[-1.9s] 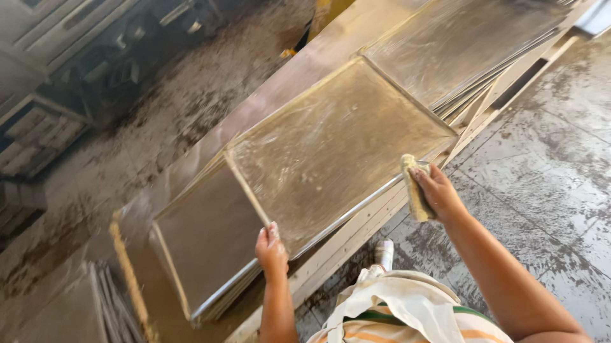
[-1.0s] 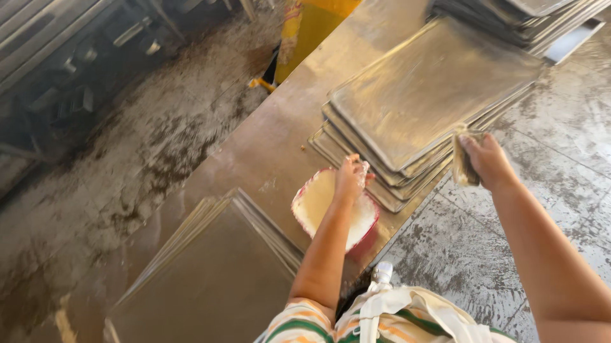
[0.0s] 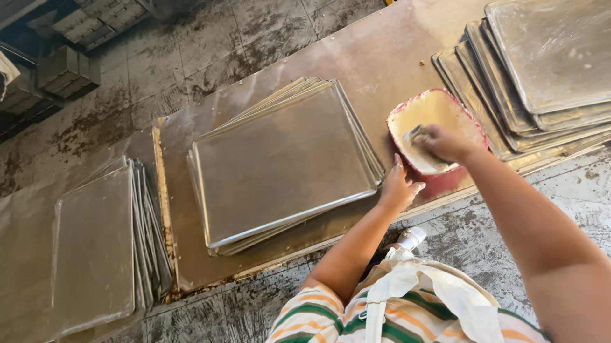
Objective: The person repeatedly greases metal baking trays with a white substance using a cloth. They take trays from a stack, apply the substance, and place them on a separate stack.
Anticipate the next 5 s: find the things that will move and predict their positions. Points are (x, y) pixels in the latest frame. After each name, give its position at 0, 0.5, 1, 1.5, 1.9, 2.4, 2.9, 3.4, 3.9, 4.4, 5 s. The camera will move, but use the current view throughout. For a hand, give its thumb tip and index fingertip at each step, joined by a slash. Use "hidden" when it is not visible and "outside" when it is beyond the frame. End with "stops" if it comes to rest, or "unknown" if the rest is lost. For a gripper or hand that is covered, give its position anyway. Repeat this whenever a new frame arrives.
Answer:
greasy folded cloth: (416, 136) (403, 153) (328, 164) (328, 164) (328, 164) (328, 164) (328, 164) (325, 157) (330, 127) (253, 201) (333, 98)
metal baking tray: (282, 164) (282, 164) (282, 164) (295, 155) (292, 148) (299, 152) (296, 152) (284, 144) (275, 147) (283, 148) (284, 148)
left hand: (424, 182)/(403, 154) (237, 187)/(228, 181) (223, 183)/(229, 182) (221, 178)/(224, 171) (233, 182)/(225, 169) (233, 183)/(234, 174) (234, 183)/(231, 174) (248, 207)/(241, 213) (248, 207)/(250, 215) (242, 211)/(256, 218) (250, 209)/(253, 221)
right hand: (415, 139)/(416, 138) (398, 146)/(401, 145) (335, 152)/(343, 137) (402, 123)/(403, 138) (370, 118)/(396, 118) (378, 120)/(406, 127) (376, 127)/(405, 117) (309, 165)/(309, 152) (328, 125)/(334, 119) (252, 209)/(255, 195) (321, 99)/(338, 84)

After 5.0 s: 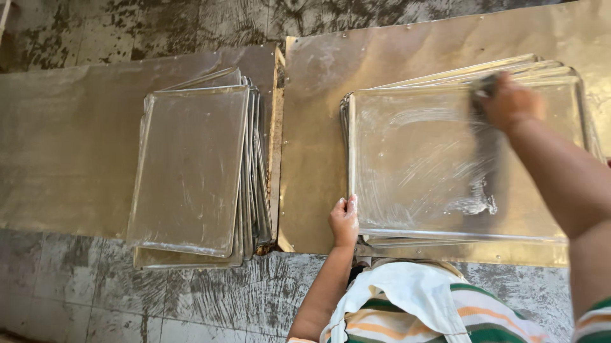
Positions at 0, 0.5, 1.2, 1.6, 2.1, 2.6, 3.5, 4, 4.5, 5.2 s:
greasy folded cloth: (487, 95) (379, 154) (364, 160) (365, 98) (532, 155) (531, 211) (528, 169) (402, 183) (520, 267) outside
metal baking tray: (468, 160) (472, 162) (465, 162) (464, 165) (461, 171) (457, 166) (450, 171) (453, 172) (470, 182) outside
left hand: (353, 197)/(352, 210) (355, 198)/(353, 210) (360, 197)/(357, 208) (353, 200)/(353, 213) (349, 201)/(352, 207) (343, 200)/(344, 211) (337, 200)/(342, 209) (337, 198)/(342, 205) (345, 200)/(348, 188) (585, 200)/(585, 190)
right hand: (477, 93)/(504, 80) (384, 164)/(383, 157) (376, 159)/(379, 151) (371, 103)/(381, 98) (546, 148)/(554, 143) (543, 204)/(567, 206) (540, 167)/(565, 157) (407, 192)/(421, 187) (538, 254)/(521, 248) outside

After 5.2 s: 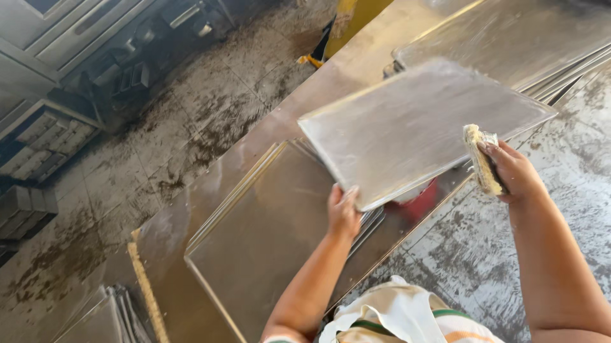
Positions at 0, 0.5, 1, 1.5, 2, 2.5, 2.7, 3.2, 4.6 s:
greasy folded cloth: (482, 160) (521, 115) (380, 131) (381, 159) (300, 170) (274, 256) (343, 183) (227, 275) (320, 139)
metal baking tray: (420, 131) (492, 59) (446, 66) (446, 66) hidden hidden hidden hidden hidden
metal baking tray: (263, 238) (263, 238) (263, 238) (263, 238) (281, 223) (280, 217) (274, 223) (280, 217) (282, 222)
left hand: (356, 188)/(352, 182) (396, 167)/(402, 163) (400, 200)/(392, 190) (388, 202)/(383, 188) (246, 295)/(237, 296) (247, 288)/(245, 293) (244, 286)/(245, 293) (236, 289)/(252, 289) (240, 286)/(245, 294)
right hand: (485, 142)/(479, 134) (526, 99)/(521, 97) (389, 138)/(384, 133) (380, 164)/(376, 160) (306, 176)/(299, 169) (282, 252)/(283, 250) (335, 180)/(344, 163) (227, 281)/(235, 262) (315, 141)/(325, 121)

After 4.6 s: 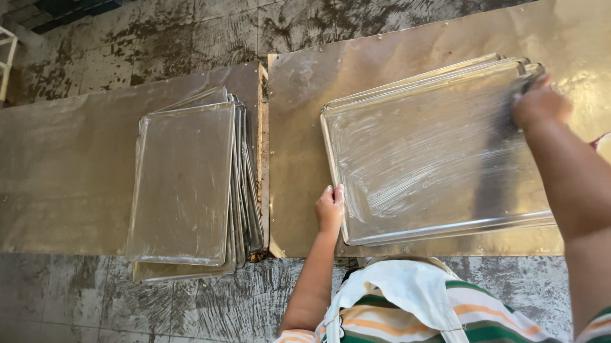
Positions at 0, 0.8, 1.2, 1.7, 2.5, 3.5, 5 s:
greasy folded cloth: (526, 91) (499, 107) (391, 159) (414, 177) (481, 169) (462, 173) outside
metal baking tray: (437, 157) (434, 154) (445, 149) (440, 153) (441, 165) (433, 161) outside
left hand: (340, 186)/(336, 195) (336, 182)/(334, 196) (332, 180)/(335, 188) (338, 184)/(333, 197) (338, 189)/(336, 199) (328, 188)/(329, 189) outside
right hand: (520, 90)/(552, 72) (486, 102)/(519, 92) (394, 164)/(405, 160) (412, 186)/(431, 181) (489, 165)/(498, 160) (457, 173)/(491, 176) outside

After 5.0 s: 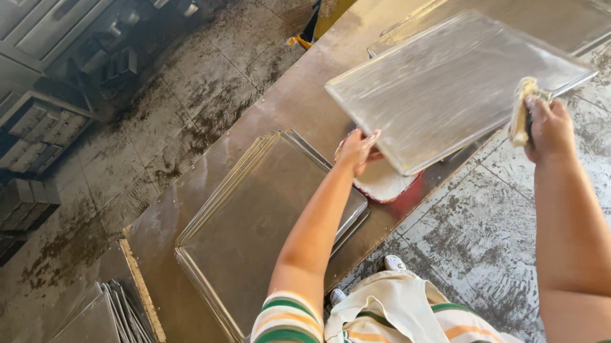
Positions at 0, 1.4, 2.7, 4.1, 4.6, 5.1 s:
greasy folded cloth: (524, 112) (364, 166) (289, 211) (321, 113) (257, 224) (296, 106)
metal baking tray: (456, 88) (433, 44) hidden hidden hidden hidden
left hand: (373, 133)/(374, 132) (366, 189)/(376, 189) (254, 276)/(231, 276) (252, 275)/(228, 262) (250, 276)/(226, 264) (254, 273)/(230, 261)
right hand: (535, 104)/(531, 105) (367, 173)/(366, 165) (288, 217)/(292, 209) (308, 115)/(316, 104) (258, 225)/(266, 213) (300, 114)/(306, 104)

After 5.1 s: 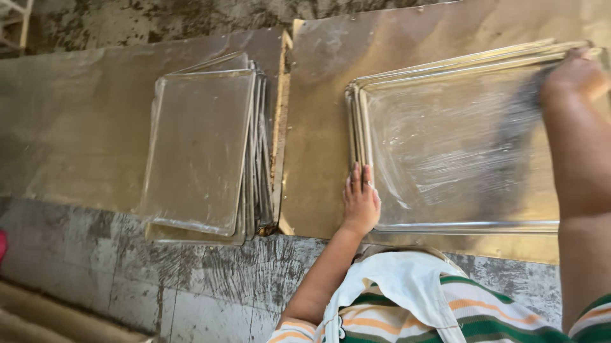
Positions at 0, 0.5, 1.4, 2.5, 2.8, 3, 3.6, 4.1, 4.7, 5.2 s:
greasy folded cloth: (577, 57) (368, 98) (453, 207) (566, 124) (395, 148) (567, 114) (453, 180) outside outside (592, 221)
metal baking tray: (482, 148) (482, 148) (482, 148) (482, 148) (482, 148) (482, 148) (482, 148) (482, 148) (493, 162) (472, 167)
left hand: (375, 191)/(366, 165) (375, 188)/(367, 162) (374, 189)/(364, 163) (371, 190)/(366, 166) (370, 188)/(364, 163) (370, 188)/(364, 163) (373, 189)/(366, 166) (378, 192)/(370, 172) (373, 193)/(365, 174) (356, 190)/(348, 183)
right hand: (569, 70)/(590, 65) (367, 106)/(376, 101) (447, 224)/(459, 208) (574, 131)/(577, 131) (416, 156)/(422, 145) (559, 114)/(593, 106) (456, 193)/(472, 186) (607, 178)/outside (600, 180)/outside (578, 222)/outside

